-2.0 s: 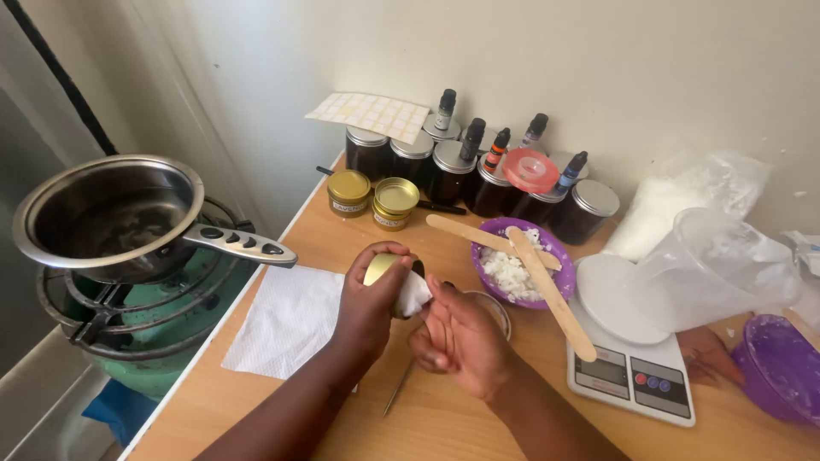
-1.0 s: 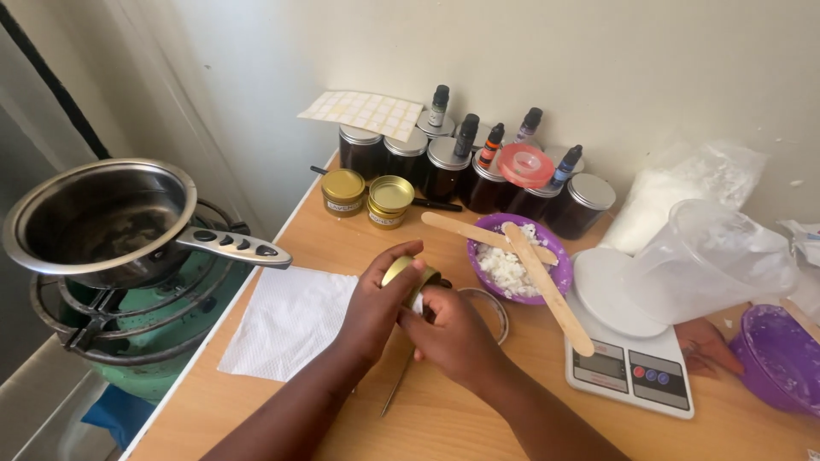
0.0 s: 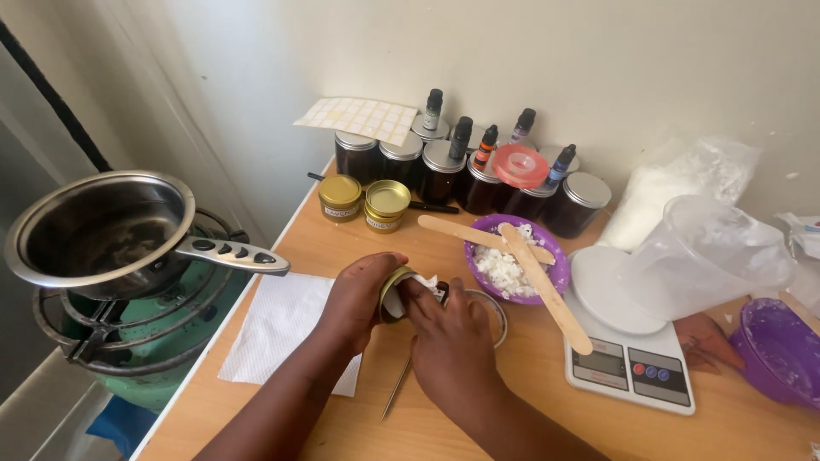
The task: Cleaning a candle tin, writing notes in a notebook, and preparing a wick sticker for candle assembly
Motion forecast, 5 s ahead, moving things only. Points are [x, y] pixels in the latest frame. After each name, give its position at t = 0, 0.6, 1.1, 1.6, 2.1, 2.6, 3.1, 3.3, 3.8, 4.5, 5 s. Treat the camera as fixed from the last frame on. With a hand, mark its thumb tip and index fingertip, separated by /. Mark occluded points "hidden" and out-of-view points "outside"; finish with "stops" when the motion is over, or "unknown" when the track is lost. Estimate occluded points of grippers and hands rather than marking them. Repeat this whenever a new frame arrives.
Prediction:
gold candle tin: [397, 293] [360, 257] [368, 269] [374, 266] [400, 302] [379, 273] [384, 297] [380, 294] [386, 305] [387, 315] [367, 294]
small crumpled white wipe: [427, 284] [392, 284] [416, 282] [461, 238] [415, 279] [432, 269] [431, 270] [432, 268] [461, 277] [448, 279] [424, 283]
left hand: [399, 257]/[402, 260] [365, 240]/[372, 228] [374, 253]/[373, 232] [347, 232]/[366, 235] [406, 253]/[419, 270] [364, 239]/[377, 233] [388, 255]/[426, 258] [384, 256]/[417, 257] [394, 261]/[428, 269] [392, 275]/[430, 274] [371, 259]/[405, 253]
right hand: [422, 330]/[405, 288] [419, 290]/[374, 291] [430, 283]/[434, 280] [473, 257]/[469, 237] [420, 300]/[416, 251] [450, 275]/[451, 261] [449, 263]/[455, 237] [454, 272]/[453, 268] [471, 257]/[471, 240] [455, 266]/[455, 247] [423, 282]/[426, 265]

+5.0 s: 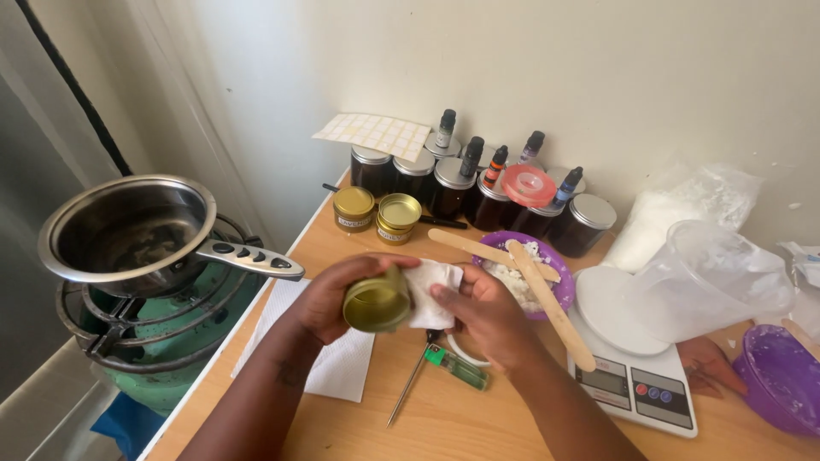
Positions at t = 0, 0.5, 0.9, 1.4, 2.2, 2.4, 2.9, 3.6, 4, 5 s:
gold candle tin: [377, 301] [317, 237] [305, 237] [365, 254] [456, 281] [442, 283] [427, 291] [405, 302] stops
small crumpled white wipe: [432, 292] [398, 286] [398, 286] [368, 279] [323, 269] [306, 298] stops
white paper towel sheet: [307, 346] [307, 346] [344, 339] [385, 298] [495, 259] [475, 267] [424, 284] [431, 287] [435, 295] [496, 243]
left hand: [382, 267]/[414, 262] [275, 213]/[324, 200] [266, 216]/[313, 199] [400, 266]/[427, 257] [324, 303]/[328, 311] [421, 281]/[407, 270] [416, 286]/[416, 298] [387, 272]/[415, 278] [400, 286]/[420, 282] [361, 253]/[419, 271]
right hand: [430, 292]/[433, 275] [336, 347]/[331, 323] [368, 324]/[369, 332] [384, 357]/[399, 318] [480, 271]/[465, 283] [459, 281]/[440, 280] [392, 356]/[402, 320] [397, 354]/[415, 341] [394, 351]/[423, 347] [458, 304]/[452, 282]

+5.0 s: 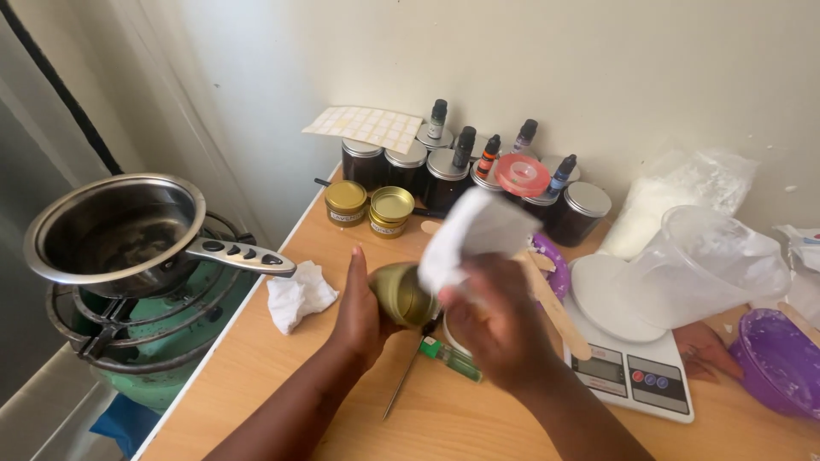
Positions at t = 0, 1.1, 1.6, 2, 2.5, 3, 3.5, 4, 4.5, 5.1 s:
gold candle tin: [401, 295] hidden [452, 276] [440, 281] [444, 293] [422, 304] [441, 284] [440, 281] [424, 301] [437, 282]
white paper towel sheet: [474, 237] [428, 287] [487, 251] [464, 276] [457, 265] [427, 280] [460, 283] [460, 284] [436, 298] [456, 287]
left hand: [354, 249]/[414, 266] [333, 260]/[389, 229] [440, 279]/[451, 309] [433, 287]/[425, 299] [463, 327]/[454, 344] [427, 302]/[436, 286] [457, 314]/[431, 334] [452, 307]/[432, 332] [420, 276]/[424, 290] [453, 333]/[456, 334]
right hand: [450, 299]/[445, 276] [413, 315]/[426, 290] [469, 282]/[464, 254] [439, 314]/[457, 248] [466, 263]/[462, 264] [424, 320]/[422, 278] [462, 279]/[456, 283] [461, 281]/[455, 283] [420, 325]/[427, 282] [445, 285]/[445, 283]

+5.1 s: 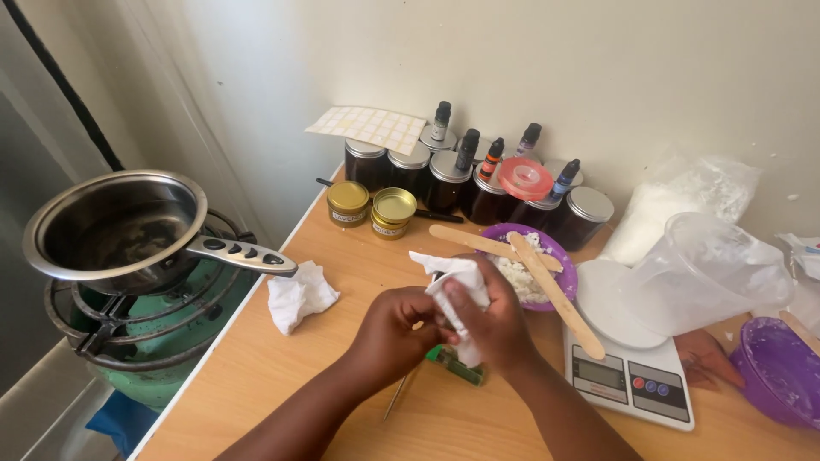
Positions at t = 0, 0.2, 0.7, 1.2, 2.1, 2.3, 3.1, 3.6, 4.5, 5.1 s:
gold candle tin: [438, 284] [453, 301] [454, 289] [462, 312] [447, 293] [458, 308] [451, 301] [452, 314] [454, 312] [453, 305]
white paper towel sheet: [457, 289] [464, 298] [463, 296] [476, 302] [474, 294] [476, 307] [470, 309] [473, 292] stops
left hand: [454, 336]/[457, 337] [428, 334]/[466, 328] [461, 328]/[461, 326] [452, 336]/[470, 338] [429, 330]/[478, 325] [427, 341]/[467, 335] [431, 326]/[459, 325] [459, 336]/[457, 343] [454, 336]/[466, 343] [462, 336]/[466, 325]
right hand: [446, 288]/[446, 286] [463, 268]/[452, 287] [447, 311]/[451, 270] [460, 275]/[464, 296] [462, 295]/[458, 274] [466, 268]/[469, 292] [461, 267]/[451, 276] [464, 289]/[464, 280] [467, 291]/[456, 285] [462, 305]/[461, 282]

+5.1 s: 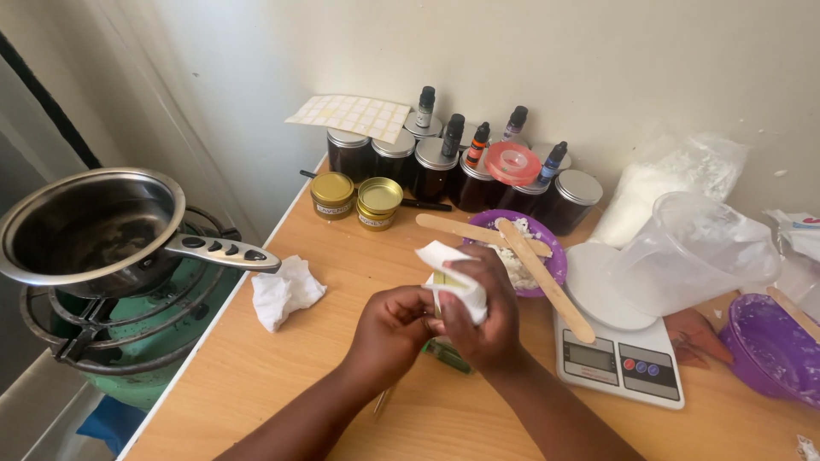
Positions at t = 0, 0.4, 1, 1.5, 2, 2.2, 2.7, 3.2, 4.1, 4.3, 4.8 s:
white paper towel sheet: [457, 282] [461, 281] [460, 283] [461, 280] [465, 280] [439, 295] [466, 287] [470, 280] [470, 276] [468, 289] [435, 293]
left hand: [451, 324]/[455, 313] [441, 327]/[447, 328] [451, 328]/[457, 308] [419, 328]/[456, 325] [450, 328]/[455, 321] [438, 317]/[437, 309] [424, 336]/[459, 324] [456, 318]/[452, 309] [456, 321]/[443, 338] [441, 326]/[460, 323] [430, 298]/[439, 298]
right hand: [449, 293]/[448, 270] [454, 276]/[448, 279] [453, 299]/[451, 270] [472, 265]/[447, 272] [470, 288]/[450, 264] [433, 324]/[429, 285] [449, 260]/[448, 268] [463, 250]/[459, 262] [472, 268]/[464, 279] [460, 252]/[457, 282] [431, 312]/[426, 283]

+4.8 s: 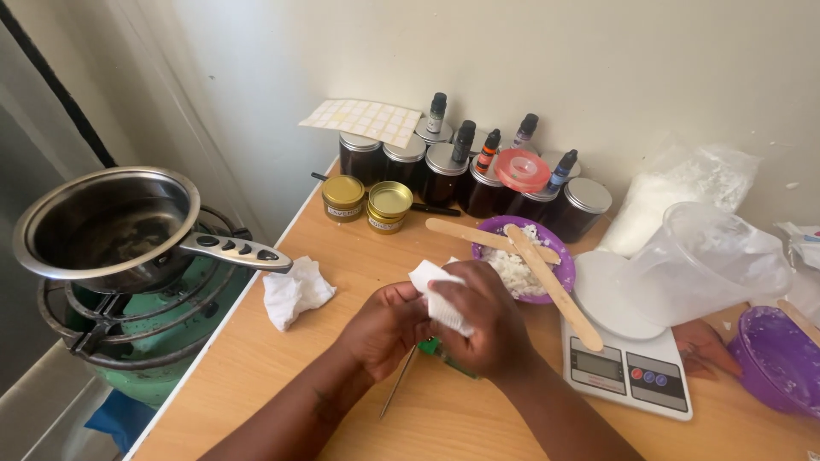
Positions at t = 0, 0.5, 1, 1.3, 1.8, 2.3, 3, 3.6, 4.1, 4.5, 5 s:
gold candle tin: [451, 293] [447, 289] [437, 296] [454, 295] [325, 178] [378, 239] [379, 286] stops
white paper towel sheet: [441, 295] [465, 284] [450, 288] [465, 301] [376, 355] [350, 381] [350, 381] [350, 381] [350, 381] [352, 377] [320, 380]
gold tin lid: [389, 199] [389, 199] [389, 199] [389, 199] [389, 199] [389, 199] [389, 199] [393, 171] [402, 233] [376, 275] [375, 280]
left hand: [435, 299]/[444, 300] [438, 314]/[434, 333] [443, 310]/[457, 308] [422, 337]/[458, 321] [312, 216]/[324, 212] [356, 262]/[376, 258] [385, 245]/[393, 225] [405, 191]/[383, 168] [388, 233]/[366, 238] [369, 431]/[335, 342] [322, 377]/[330, 309]
right hand: [437, 313]/[432, 285] [476, 265]/[464, 277] [446, 295]/[440, 279] [468, 261]/[467, 277] [379, 289]/[374, 282] [418, 248]/[404, 242] [443, 300]/[437, 278] [443, 282]/[440, 261] [388, 268]/[395, 198] [389, 303]/[366, 254] [388, 302]/[357, 264]

